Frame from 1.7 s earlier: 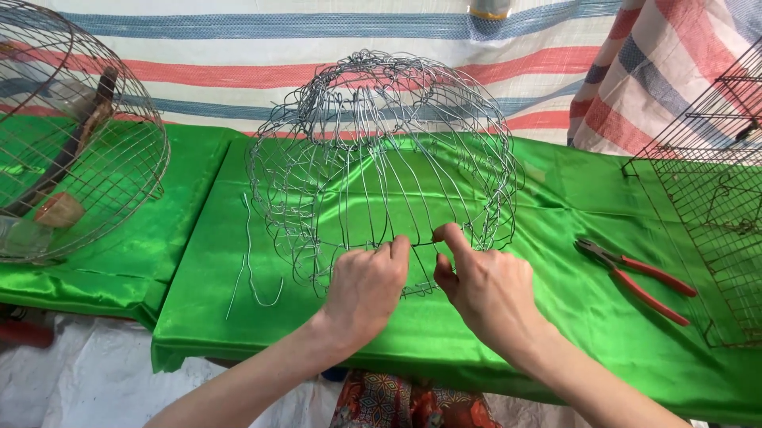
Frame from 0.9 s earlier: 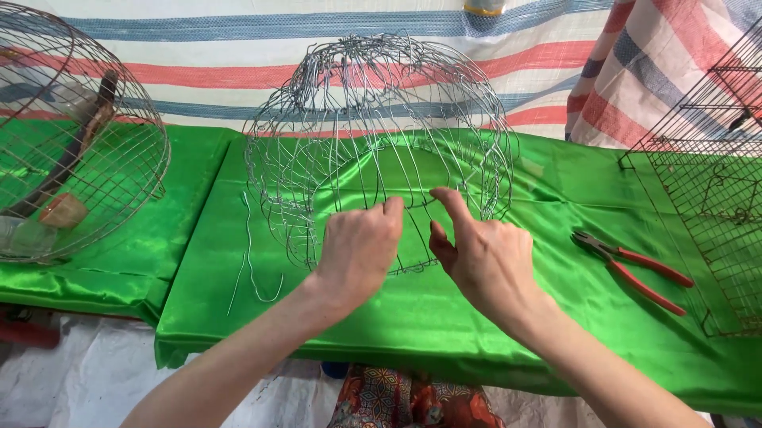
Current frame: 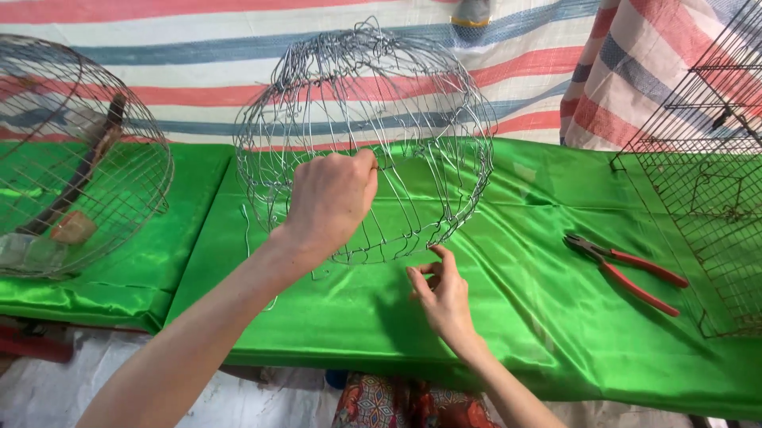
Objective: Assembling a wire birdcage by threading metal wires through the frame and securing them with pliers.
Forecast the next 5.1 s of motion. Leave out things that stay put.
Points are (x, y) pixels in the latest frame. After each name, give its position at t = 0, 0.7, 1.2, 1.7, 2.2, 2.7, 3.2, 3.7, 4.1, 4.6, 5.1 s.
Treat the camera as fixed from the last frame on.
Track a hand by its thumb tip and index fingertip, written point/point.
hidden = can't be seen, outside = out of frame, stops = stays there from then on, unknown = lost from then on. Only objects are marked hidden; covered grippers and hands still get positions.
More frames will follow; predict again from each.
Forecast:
silver wire birdcage frame: (366, 143) (361, 140) (361, 139) (365, 164) (370, 183) stops
left hand: (369, 168)/(365, 179) (362, 161)/(357, 170) (361, 163)/(355, 171) (375, 211)/(370, 217) (387, 260)/(385, 273) (374, 274)/(392, 279) (377, 274)/(394, 280) (421, 264)/(401, 274) (422, 263)/(404, 275) (424, 263)/(407, 277) (366, 277)/(366, 268)
right hand: (411, 272)/(430, 250) (400, 257)/(425, 235) (411, 252)/(421, 234) (447, 279)/(456, 263) (413, 259)/(434, 233) (428, 256)/(441, 239) (431, 258)/(452, 243) (431, 256)/(454, 241) (435, 257)/(455, 241) (437, 257)/(458, 244) (437, 259)/(444, 246)

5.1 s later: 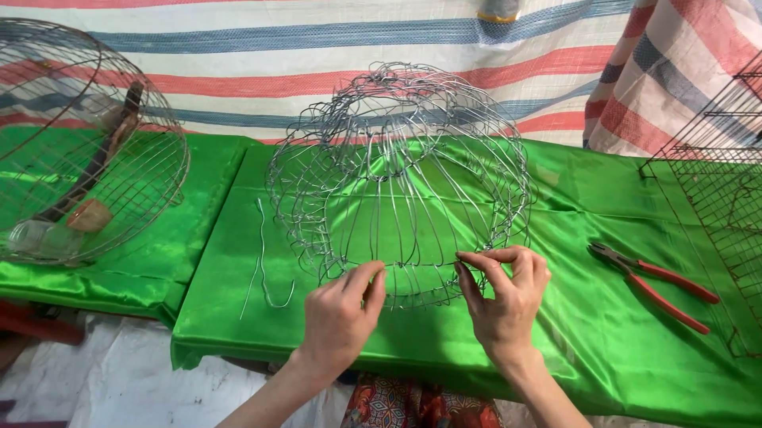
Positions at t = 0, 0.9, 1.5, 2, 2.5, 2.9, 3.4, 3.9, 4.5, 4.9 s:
left hand: (385, 281)/(387, 273) (397, 280)/(368, 259) (387, 279)/(370, 261) (347, 286)/(334, 276) (358, 273)/(335, 264) (356, 274)/(333, 265) (362, 272)/(355, 263) (362, 276)/(356, 261) (362, 274)/(360, 255) (362, 269)/(358, 264)

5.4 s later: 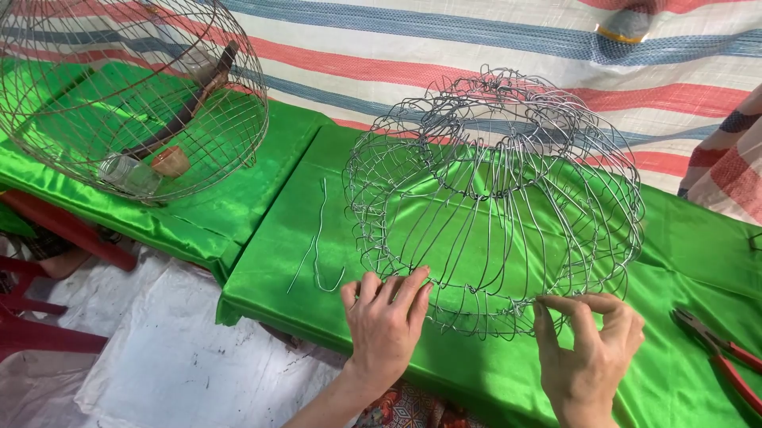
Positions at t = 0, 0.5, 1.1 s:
left hand: (432, 287)/(426, 271) (432, 288)/(430, 265) (432, 291)/(410, 283)

